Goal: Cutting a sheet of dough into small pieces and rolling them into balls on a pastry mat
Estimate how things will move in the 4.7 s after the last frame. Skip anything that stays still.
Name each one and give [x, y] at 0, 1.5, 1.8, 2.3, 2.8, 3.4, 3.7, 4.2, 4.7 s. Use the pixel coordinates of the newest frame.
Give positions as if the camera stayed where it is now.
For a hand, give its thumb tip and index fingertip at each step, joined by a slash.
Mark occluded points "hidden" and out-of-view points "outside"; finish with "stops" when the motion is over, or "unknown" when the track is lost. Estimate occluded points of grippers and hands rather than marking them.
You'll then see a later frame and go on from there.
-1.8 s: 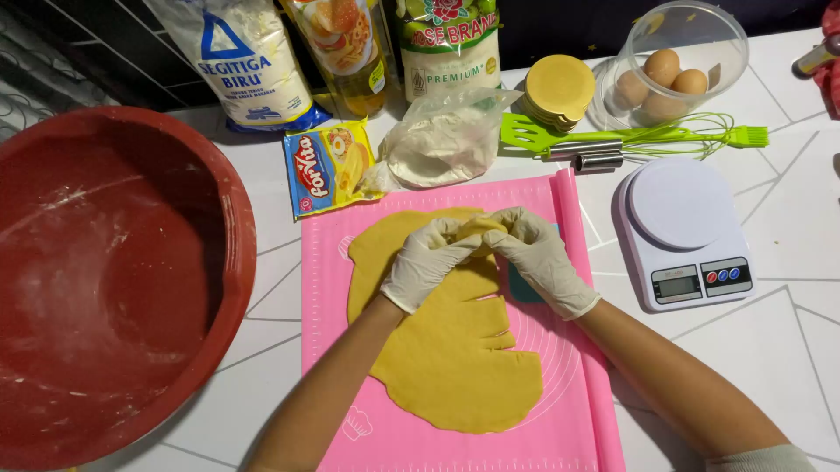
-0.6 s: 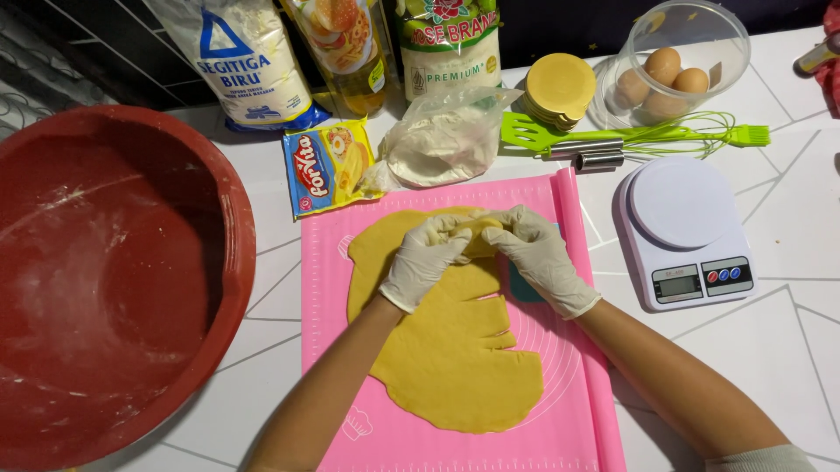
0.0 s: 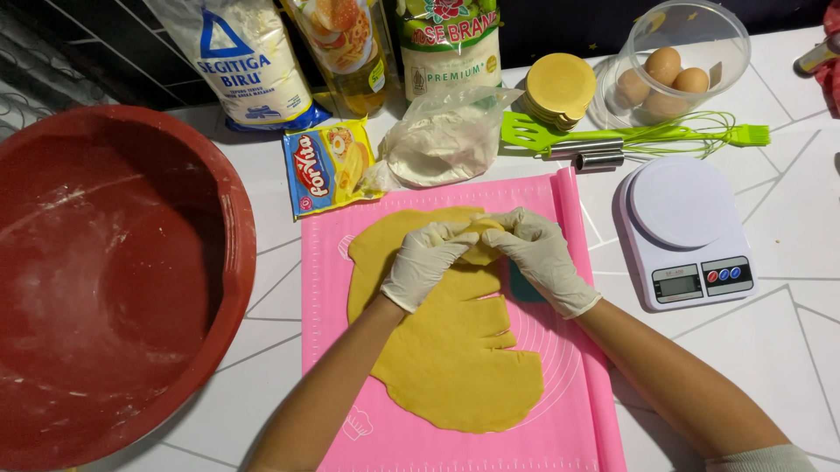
left hand: [483, 237]/[479, 227] [481, 241]/[473, 224] [492, 239]/[479, 219] [482, 236]/[469, 224] [490, 243]/[476, 230] [490, 246]/[476, 233] [500, 254]/[484, 238] [488, 254]/[473, 236] [496, 249]/[485, 237]
right hand: [480, 233]/[487, 218] [479, 224]/[480, 217] [483, 232]/[486, 227] [467, 240]/[478, 225] [478, 243]/[488, 235] [481, 232]/[486, 227] [486, 234]/[490, 226] [494, 220]/[487, 218] [487, 227]/[492, 235]

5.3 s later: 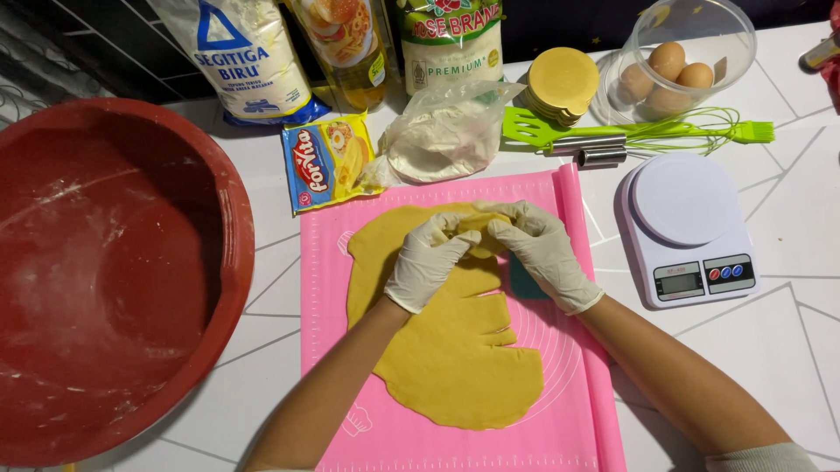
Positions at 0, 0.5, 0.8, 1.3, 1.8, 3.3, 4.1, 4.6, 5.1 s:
left hand: [491, 229]/[479, 216] [483, 242]/[475, 226] [499, 248]/[487, 229] [488, 241]/[476, 226] [485, 236]/[477, 222] [495, 243]/[486, 230] [484, 238]/[478, 223] [488, 230]/[486, 213] [484, 242]/[475, 227]
right hand: [471, 220]/[474, 210] [485, 222]/[487, 222] [481, 227]/[487, 227] [485, 223]/[484, 223] [486, 214]/[489, 220] [492, 224]/[495, 224] [480, 234]/[485, 220] [479, 236]/[485, 225] [475, 233]/[483, 214]

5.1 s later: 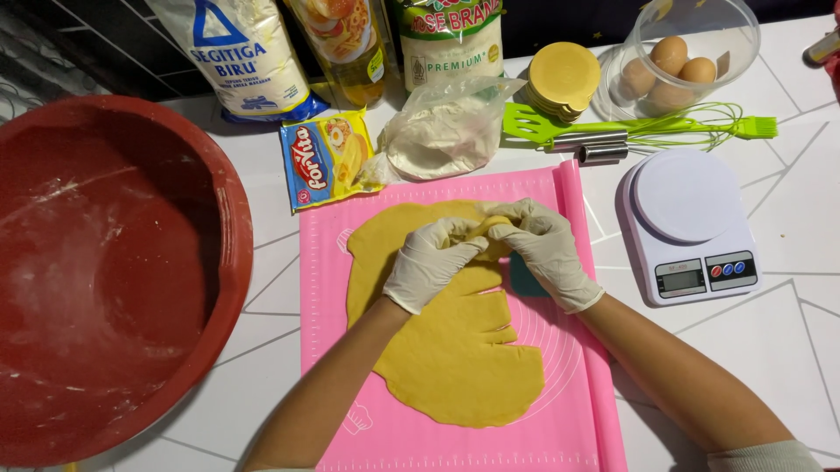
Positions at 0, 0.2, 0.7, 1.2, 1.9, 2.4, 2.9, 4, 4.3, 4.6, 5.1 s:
left hand: [484, 239]/[476, 225] [489, 235]/[483, 221] [488, 237]/[480, 224] [483, 228]/[481, 211] [492, 230]/[485, 211] [494, 226]/[489, 211] [487, 229]/[480, 213] [472, 226]/[470, 217] [482, 227]/[472, 215] [477, 229]/[472, 219] [488, 225]/[482, 214]
right hand: [476, 231]/[483, 212] [477, 228]/[481, 213] [486, 224]/[490, 215] [485, 225]/[490, 217] [482, 231]/[488, 222] [484, 228]/[487, 221] [484, 231]/[491, 224] [479, 232]/[486, 230] [480, 224]/[486, 223] [485, 217]/[491, 220] [476, 228]/[479, 220]

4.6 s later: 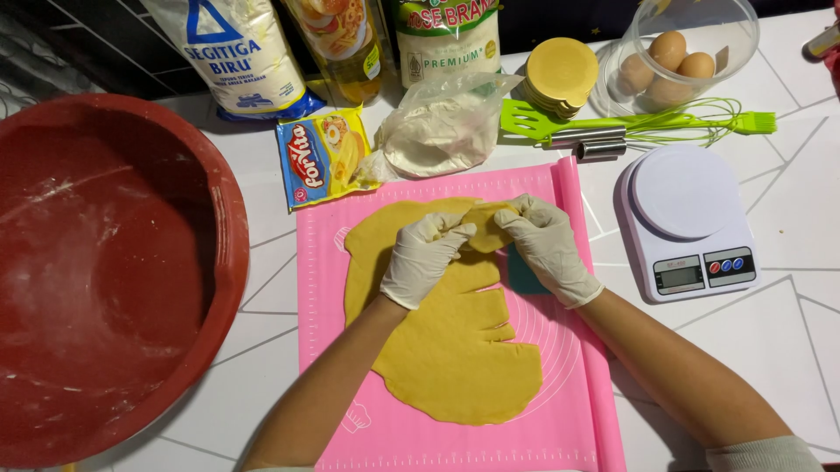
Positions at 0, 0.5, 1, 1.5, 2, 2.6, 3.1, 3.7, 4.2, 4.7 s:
left hand: [475, 226]/[470, 217] [486, 222]/[479, 211] [486, 219]/[478, 199] [493, 236]/[484, 215] [479, 225]/[474, 206] [493, 220]/[485, 204] [486, 227]/[476, 211] [490, 227]/[480, 216] [476, 219]/[466, 209] [491, 230]/[481, 218]

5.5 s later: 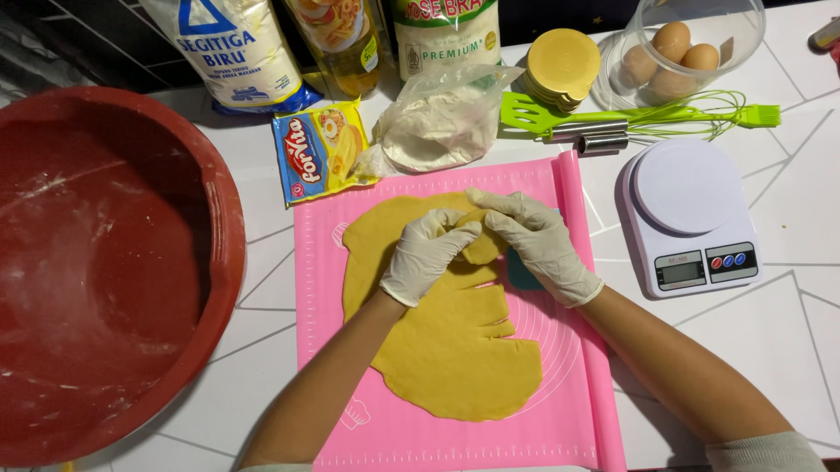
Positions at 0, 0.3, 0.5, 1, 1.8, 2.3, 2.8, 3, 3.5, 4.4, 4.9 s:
left hand: [484, 225]/[474, 217] [481, 220]/[473, 203] [483, 215]/[478, 205] [490, 222]/[484, 211] [475, 219]/[471, 202] [470, 221]/[476, 193] [466, 211]/[463, 203] [457, 209]/[458, 203] [486, 223]/[474, 206] [474, 223]/[469, 212] [485, 234]/[474, 220]
right hand: [488, 216]/[484, 198] [486, 214]/[485, 196] [478, 214]/[479, 187] [482, 218]/[488, 199] [487, 221]/[489, 201] [483, 211]/[491, 182] [482, 218]/[489, 186] [472, 223]/[482, 186] [469, 221]/[477, 192] [485, 211]/[488, 195] [485, 210]/[489, 190]

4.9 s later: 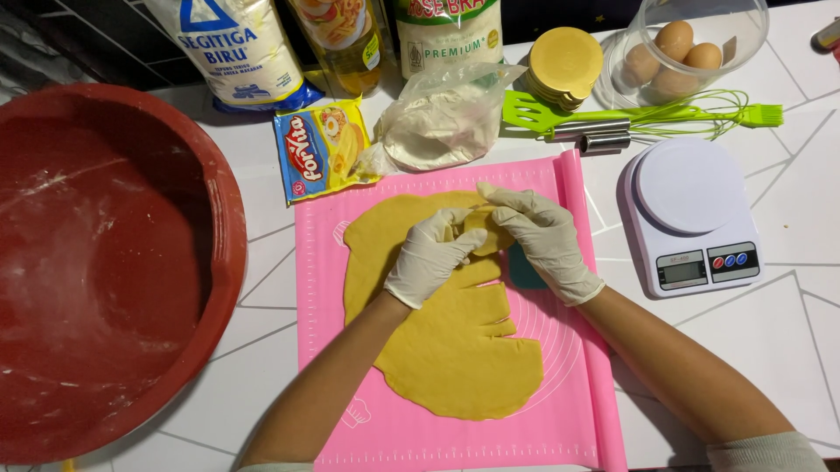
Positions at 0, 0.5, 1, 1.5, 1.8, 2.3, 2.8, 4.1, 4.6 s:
left hand: [487, 234]/[476, 220] [483, 235]/[469, 219] [479, 224]/[472, 213] [482, 222]/[475, 214] [482, 223]/[471, 209] [466, 216]/[465, 207] [478, 218]/[470, 210] [489, 220]/[481, 208] [493, 226]/[482, 213]
right hand: [487, 209]/[491, 189] [489, 210]/[491, 193] [479, 210]/[481, 187] [486, 199]/[483, 187] [487, 207]/[489, 186] [485, 211]/[491, 184] [478, 217]/[483, 191] [485, 214]/[488, 190] [487, 218]/[490, 207]

